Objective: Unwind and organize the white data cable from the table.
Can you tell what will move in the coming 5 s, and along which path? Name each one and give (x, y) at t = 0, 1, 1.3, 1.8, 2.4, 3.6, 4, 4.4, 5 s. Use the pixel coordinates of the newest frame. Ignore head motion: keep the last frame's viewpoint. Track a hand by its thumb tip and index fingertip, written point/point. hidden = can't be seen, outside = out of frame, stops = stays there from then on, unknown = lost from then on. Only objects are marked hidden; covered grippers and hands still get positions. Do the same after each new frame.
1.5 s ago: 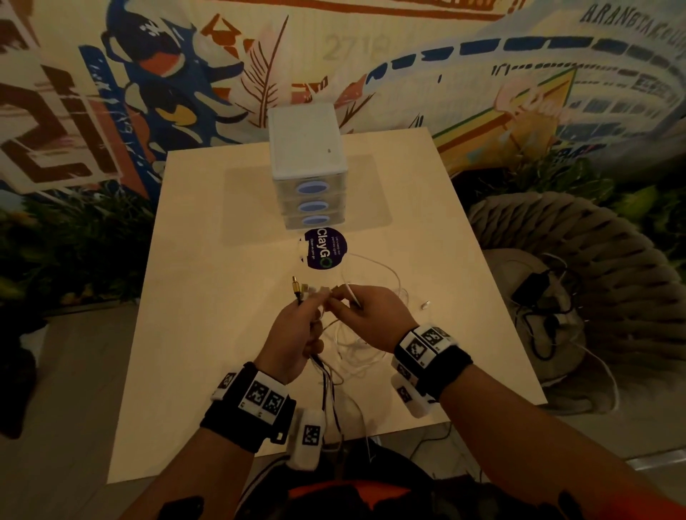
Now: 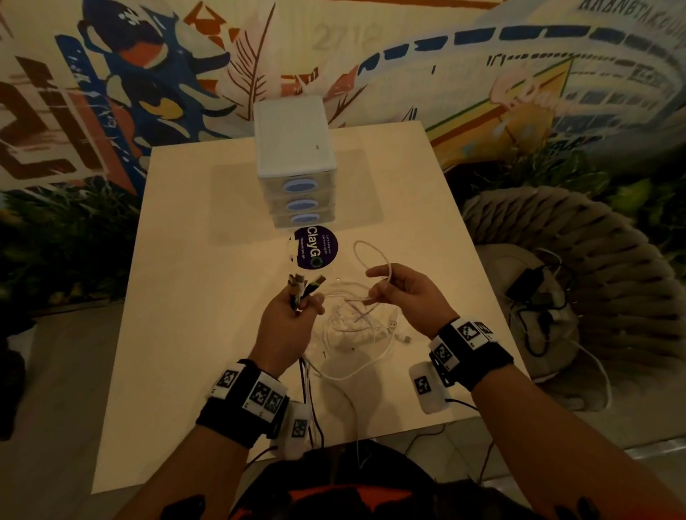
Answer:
bundle of black and white cables: (304, 362) (304, 364) (304, 365) (292, 358) (315, 369) (293, 349) (294, 350) (293, 354) (297, 366)
white data cable: (370, 300) (339, 317) (378, 281) (375, 235) (368, 259) (345, 302) (339, 309) (337, 313) (346, 301)
left hand: (317, 297)/(315, 310) (324, 302)/(311, 307) (319, 301)/(313, 312) (287, 291)/(285, 299) (348, 303)/(338, 286) (299, 286)/(274, 295) (299, 286)/(272, 298) (298, 285)/(286, 291) (322, 302)/(313, 293)
right hand: (383, 284)/(369, 276) (344, 328)/(320, 309) (376, 304)/(386, 290) (404, 241)/(394, 259) (359, 272)/(350, 261) (384, 297)/(371, 293) (363, 321)/(360, 282) (353, 309)/(351, 306) (358, 301)/(360, 296)

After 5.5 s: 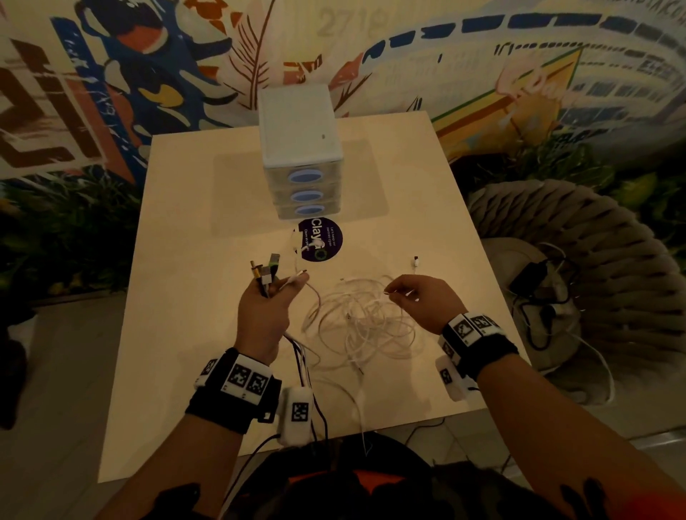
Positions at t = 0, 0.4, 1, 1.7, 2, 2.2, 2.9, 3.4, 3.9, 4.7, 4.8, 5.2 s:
bundle of black and white cables: (296, 346) (300, 348) (301, 348) (297, 351) (293, 350) (292, 350) (306, 350) (309, 348) (302, 352) (311, 348) (311, 345) (298, 337)
white data cable: (354, 306) (339, 302) (332, 293) (344, 317) (369, 313) (372, 305) (351, 293) (347, 325) (346, 303) (339, 313) (336, 313) (339, 291)
left hand: (305, 275)/(283, 289) (308, 275)/(279, 294) (313, 274)/(301, 284) (303, 284)/(294, 290) (296, 285)/(281, 297) (296, 285)/(283, 295) (312, 285)/(281, 295) (315, 281)/(283, 292) (303, 288)/(289, 295) (334, 281)/(322, 290) (322, 274)/(305, 289) (283, 264)/(274, 278)
right hand: (391, 293)/(386, 293) (357, 293)/(360, 293) (333, 290)/(339, 300) (369, 310)/(362, 315) (396, 278)/(387, 281) (405, 262)/(395, 266) (376, 309)/(365, 305) (359, 365)/(351, 364) (370, 306)/(363, 310) (347, 331)/(342, 312) (346, 326)/(342, 317) (359, 304)/(360, 296)

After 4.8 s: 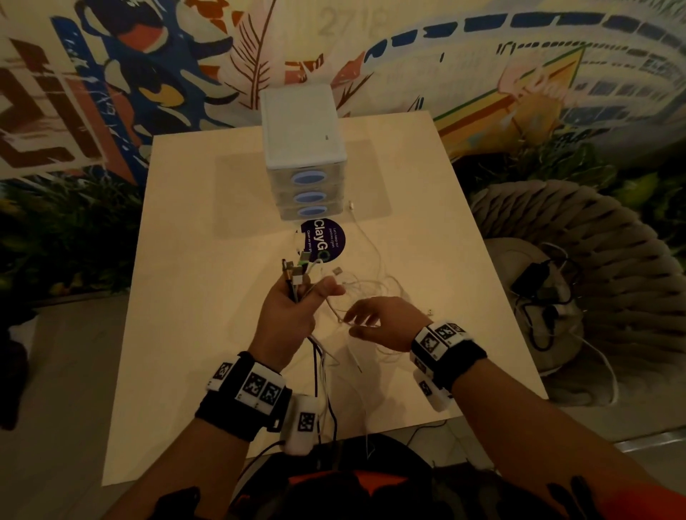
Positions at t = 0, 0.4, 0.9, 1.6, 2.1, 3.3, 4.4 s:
bundle of black and white cables: (316, 348) (303, 341) (288, 338) (296, 354) (307, 352) (289, 335) (319, 357)
white data cable: (341, 316) (343, 294) (351, 278) (352, 283) (346, 307) (331, 285) (351, 263)
left hand: (327, 277)/(310, 292) (287, 267)/(279, 281) (273, 269)/(266, 285) (301, 274)/(292, 274) (334, 280)/(321, 276) (261, 278)/(260, 283) (351, 288)/(337, 269)
right hand: (350, 328)/(346, 320) (363, 307)/(364, 298) (390, 278)/(384, 291) (381, 289)/(368, 288) (362, 309)/(349, 300) (377, 315)/(380, 310) (343, 273)/(340, 273)

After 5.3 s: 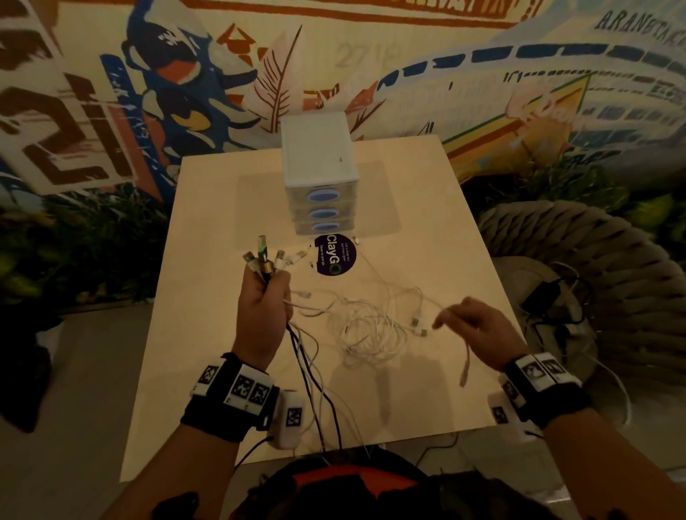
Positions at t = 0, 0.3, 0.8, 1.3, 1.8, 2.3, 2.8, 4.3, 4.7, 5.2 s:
bundle of black and white cables: (294, 337) (298, 342) (329, 370) (306, 369) (297, 368) (286, 364) (279, 352) (297, 345) (300, 356) (293, 357)
white data cable: (391, 306) (373, 357) (356, 393) (328, 380) (337, 345) (351, 344) (355, 287) (381, 328) (330, 306) (309, 324)
left hand: (282, 275)/(276, 281) (290, 275)/(282, 281) (338, 305)/(338, 306) (317, 307)/(315, 303) (309, 302)/(301, 303) (296, 301)/(290, 299) (280, 286)/(267, 290) (289, 284)/(299, 278) (307, 285)/(325, 296) (289, 279)/(306, 293)
right hand: (443, 311)/(436, 324) (446, 443)/(448, 444) (352, 324)/(349, 288) (343, 302)/(342, 289) (332, 313)/(332, 311) (345, 298)/(341, 316) (405, 286)/(397, 294) (425, 250)/(428, 276) (334, 303)/(327, 317) (305, 316)/(311, 335)

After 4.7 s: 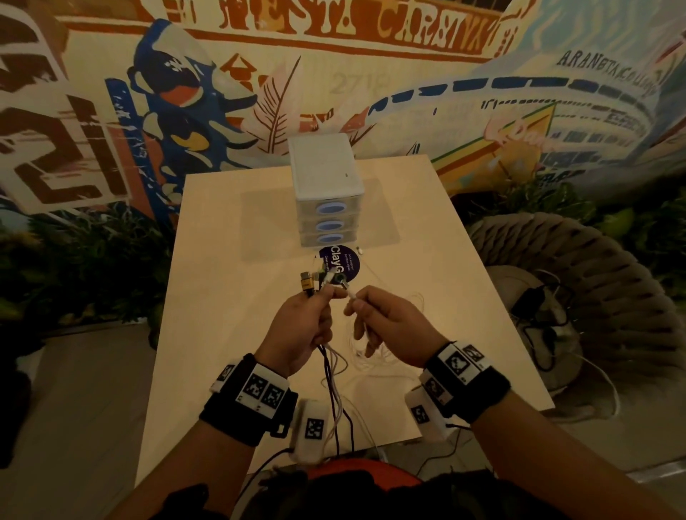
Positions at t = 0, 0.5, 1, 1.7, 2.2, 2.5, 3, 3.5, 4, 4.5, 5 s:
bundle of black and white cables: (325, 354) (321, 353) (308, 354) (335, 371) (335, 366) (343, 380) (343, 384) (327, 376) (327, 389) (351, 381) (317, 364)
white data cable: (352, 306) (334, 322) (356, 357) hidden hidden hidden hidden hidden hidden hidden hidden
white data cable: (390, 317) (390, 317) (390, 317) (390, 317) (390, 317) (390, 317) (390, 317) (385, 296) (422, 264) (373, 333) (384, 272)
left hand: (329, 286)/(346, 296) (316, 280)/(330, 293) (277, 277)/(289, 298) (350, 325)/(324, 337) (328, 303)/(298, 315) (342, 312)/(313, 325) (354, 328)/(317, 343) (331, 329)/(298, 347) (329, 330)/(306, 341) (344, 299)/(354, 318) (284, 280)/(297, 314)
right hand: (356, 302)/(350, 315) (332, 313)/(337, 332) (401, 393)/(413, 417) (316, 371)/(311, 365) (360, 404)/(387, 423) (385, 430)/(392, 421) (394, 282)/(402, 282) (378, 280)/(385, 272) (411, 237)/(414, 241) (359, 344)/(362, 338) (408, 322)/(400, 334)

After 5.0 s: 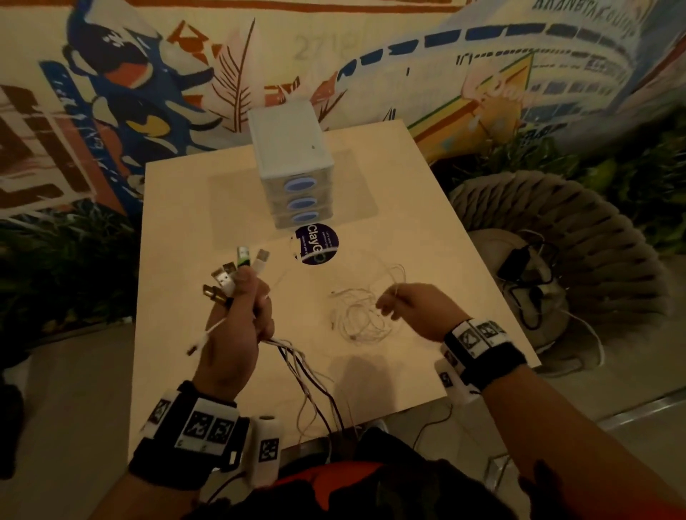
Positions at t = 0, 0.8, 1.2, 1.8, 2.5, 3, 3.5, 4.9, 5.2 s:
bundle of black and white cables: (287, 352) (320, 352) (337, 347) (330, 340) (308, 324) (302, 324) (331, 333) (324, 342) (327, 348)
white data cable: (343, 249) (355, 224) (349, 218) (268, 225) (243, 232) (271, 222) (309, 247) (263, 254) (259, 253)
left hand: (243, 267)/(260, 302) (343, 280)/(350, 289) (354, 278)/(358, 280) (330, 263)/(342, 283) (278, 241)/(297, 258) (292, 248)/(305, 262) (345, 259)/(354, 277) (324, 265)/(341, 263) (332, 266)/(342, 272)
right hand: (388, 297)/(380, 309) (343, 238)/(333, 256) (332, 249)/(322, 269) (375, 260)/(374, 260) (374, 268)/(368, 283) (386, 213)/(377, 238) (363, 222)/(344, 236) (391, 271)/(380, 261) (356, 278)/(345, 266)

